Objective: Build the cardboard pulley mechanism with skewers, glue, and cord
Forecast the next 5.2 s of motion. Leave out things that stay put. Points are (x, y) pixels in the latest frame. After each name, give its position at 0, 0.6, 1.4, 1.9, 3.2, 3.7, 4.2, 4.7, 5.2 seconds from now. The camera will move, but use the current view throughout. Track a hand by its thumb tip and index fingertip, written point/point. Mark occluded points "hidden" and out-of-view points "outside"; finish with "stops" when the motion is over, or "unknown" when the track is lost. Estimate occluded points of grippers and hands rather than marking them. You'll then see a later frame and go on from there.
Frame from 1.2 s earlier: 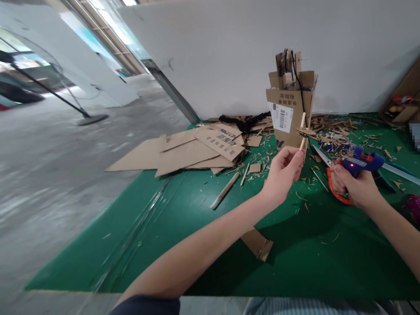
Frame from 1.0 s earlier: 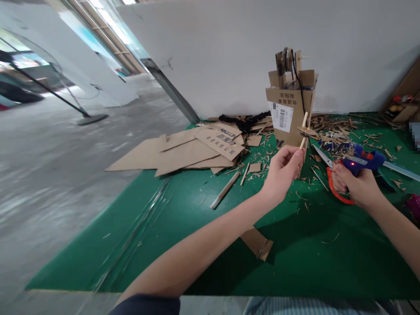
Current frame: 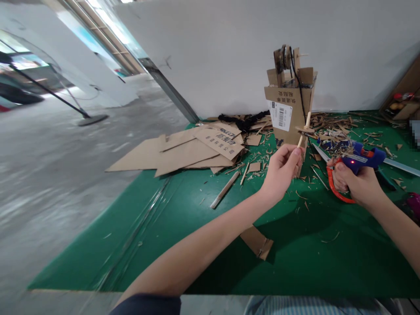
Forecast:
right hand: (333, 162)/(329, 166) (331, 164)/(339, 176) (330, 164)/(340, 178) (331, 164)/(332, 169) (331, 165)/(328, 167) (328, 168)/(335, 180) stops

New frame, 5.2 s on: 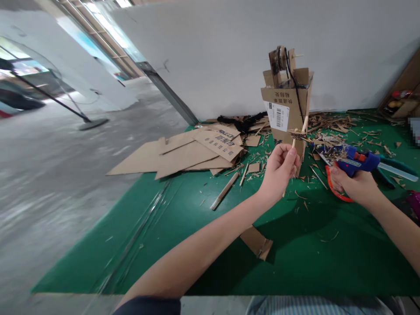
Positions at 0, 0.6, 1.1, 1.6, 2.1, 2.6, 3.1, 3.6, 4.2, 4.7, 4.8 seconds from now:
blue hot glue gun: (350, 159) (350, 157) (348, 159) (349, 159) (350, 160) (358, 156) (358, 156) (368, 151) (369, 152) (365, 152) (364, 152)
left hand: (298, 146)/(294, 155) (298, 146)/(296, 157) (298, 147)/(298, 157) (296, 147)/(294, 156) (291, 139)/(290, 160) (293, 140)/(292, 164) (296, 142)/(292, 166) (296, 142)/(295, 165) (299, 144)/(295, 167) (303, 145)/(297, 168) (303, 146)/(297, 169)
right hand: (325, 167)/(335, 180) (327, 166)/(328, 171) (324, 168)/(328, 175) (326, 167)/(325, 170) (327, 166)/(325, 166) (335, 158)/(330, 160) (335, 158)/(330, 160) (346, 148)/(343, 152) (345, 149)/(342, 152) (342, 150)/(339, 154) (341, 150)/(339, 154)

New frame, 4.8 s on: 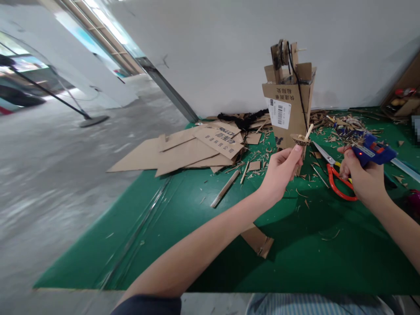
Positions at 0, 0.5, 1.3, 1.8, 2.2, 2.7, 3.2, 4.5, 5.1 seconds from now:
blue hot glue gun: (367, 150) (367, 149) (364, 150) (359, 152) (357, 155) (355, 157) (353, 158) (358, 161) (356, 161)
left hand: (305, 143)/(299, 167) (305, 144)/(299, 168) (305, 142)/(303, 172) (305, 149)/(300, 161) (303, 146)/(304, 157) (303, 144)/(299, 162) (303, 144)/(297, 164) (293, 144)/(293, 162) (294, 145)/(299, 161)
right hand: (344, 148)/(342, 152) (344, 149)/(341, 152) (341, 149)/(337, 154) (336, 153)/(332, 156) (334, 159)/(329, 164) (333, 162)/(328, 165) (331, 164)/(327, 166) (333, 170)/(333, 177) (332, 171)/(335, 180)

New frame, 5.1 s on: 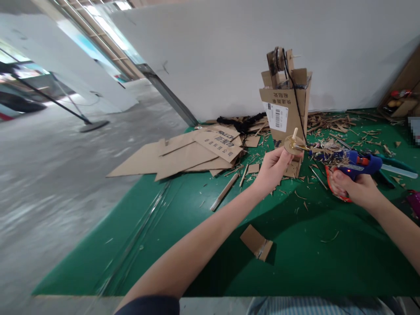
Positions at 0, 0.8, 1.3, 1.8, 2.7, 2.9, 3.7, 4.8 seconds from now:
left hand: (291, 148)/(297, 163) (291, 148)/(292, 161) (291, 149)/(291, 161) (291, 149)/(294, 160) (297, 147)/(297, 151) (298, 148)/(299, 153) (300, 148)/(295, 156) (301, 149)/(294, 158)
right hand: (329, 173)/(333, 182) (329, 171)/(337, 185) (329, 173)/(334, 184) (331, 169)/(326, 173) (330, 167)/(331, 169) (325, 171)/(332, 173) (324, 171)/(333, 174) (321, 174)/(326, 174)

